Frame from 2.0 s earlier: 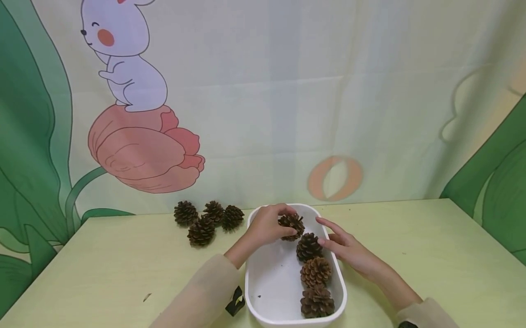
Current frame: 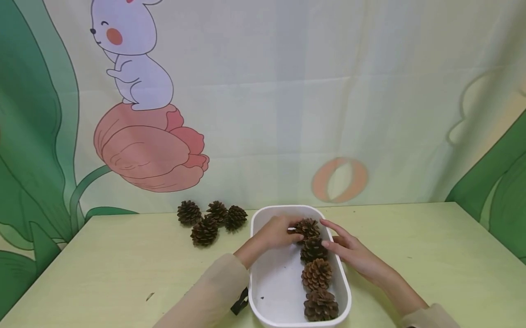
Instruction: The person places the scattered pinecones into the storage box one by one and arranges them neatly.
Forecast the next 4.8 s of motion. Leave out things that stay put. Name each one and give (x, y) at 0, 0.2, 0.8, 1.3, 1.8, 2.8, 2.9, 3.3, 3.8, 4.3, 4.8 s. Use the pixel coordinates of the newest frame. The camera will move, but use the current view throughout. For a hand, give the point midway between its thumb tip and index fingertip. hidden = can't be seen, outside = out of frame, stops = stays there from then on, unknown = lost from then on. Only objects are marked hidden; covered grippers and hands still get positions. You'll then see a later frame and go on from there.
large dark pinecone: (205, 231) (205, 231) (205, 231) (205, 231) (205, 231) (203, 229) (203, 229) (203, 229) (206, 230) (207, 234) (215, 240)
left hand: (301, 221) (300, 221) (283, 217) (249, 212) (221, 214) (214, 216) (213, 216) (215, 219) (217, 219) (217, 221) (224, 226)

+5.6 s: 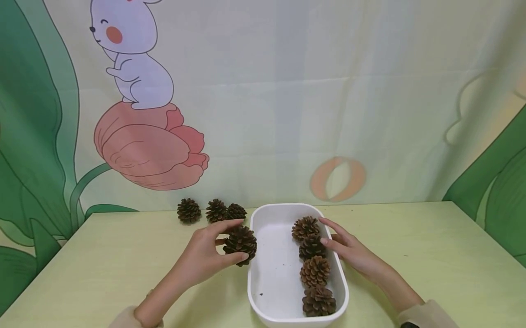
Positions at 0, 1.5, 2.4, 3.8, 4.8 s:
large dark pinecone: (240, 246) (278, 286) (283, 299) stops
left hand: (248, 232) (284, 274) (289, 287) (257, 235) (243, 211)

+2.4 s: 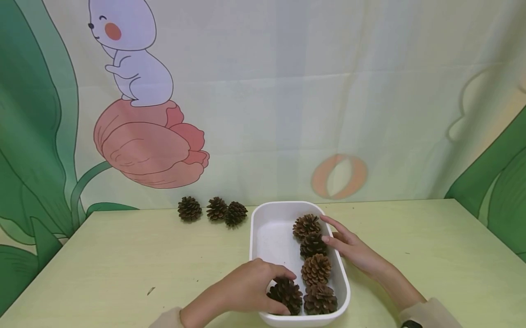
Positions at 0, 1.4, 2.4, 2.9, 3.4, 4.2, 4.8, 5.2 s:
dark pinecone: (236, 214) (236, 214) (236, 214) (235, 213) (238, 212) (241, 220) (232, 225) (231, 224)
left hand: (290, 285) (258, 233) (243, 209) (243, 204) (244, 206) (246, 215) (239, 215) (239, 218)

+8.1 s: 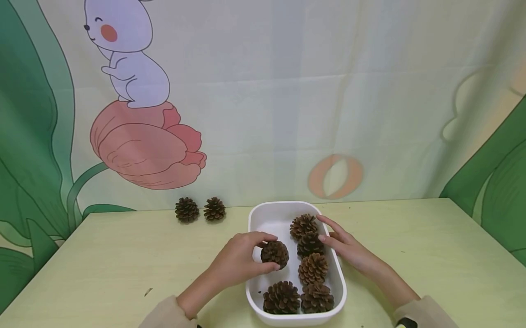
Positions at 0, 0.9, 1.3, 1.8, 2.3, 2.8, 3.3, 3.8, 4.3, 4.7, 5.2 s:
dark pinecone: (275, 255) (275, 264) (276, 265) (277, 265) (282, 265) stops
left hand: (278, 245) (279, 250) (279, 252) (280, 252) (282, 253) (281, 255) (285, 254) (276, 242) (246, 225) (229, 215) (209, 206)

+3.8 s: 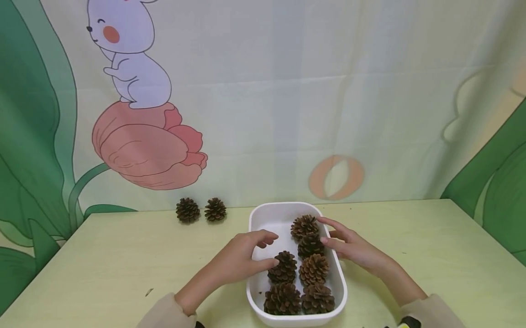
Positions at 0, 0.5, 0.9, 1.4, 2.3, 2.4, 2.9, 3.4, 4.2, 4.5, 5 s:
dark pinecone: (187, 210) (187, 210) (187, 210) (187, 210) (187, 210) (187, 210) (188, 211) (190, 214) (203, 220) (217, 225) (239, 226)
left hand: (277, 242) (246, 226) (229, 215) (209, 206) (195, 193) (195, 194) (198, 202) (196, 204) (207, 208) (220, 213) (242, 216)

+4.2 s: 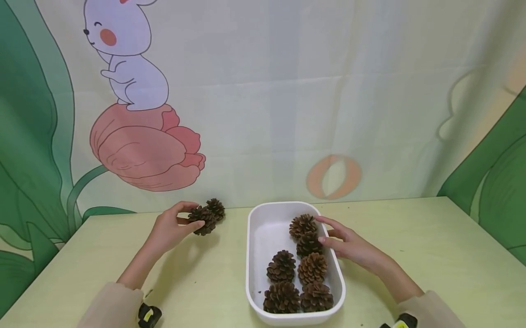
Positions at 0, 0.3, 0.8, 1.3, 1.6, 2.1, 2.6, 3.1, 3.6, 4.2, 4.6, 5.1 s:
dark pinecone: (201, 220) (216, 225) (238, 226) (261, 228) (270, 229) (275, 231) (274, 233) (274, 239) (275, 242) stops
left hand: (206, 209) (219, 214) (240, 216) (262, 217) (270, 218) (277, 220) (277, 222) (278, 228) (278, 231) (278, 233) (274, 229) (251, 217)

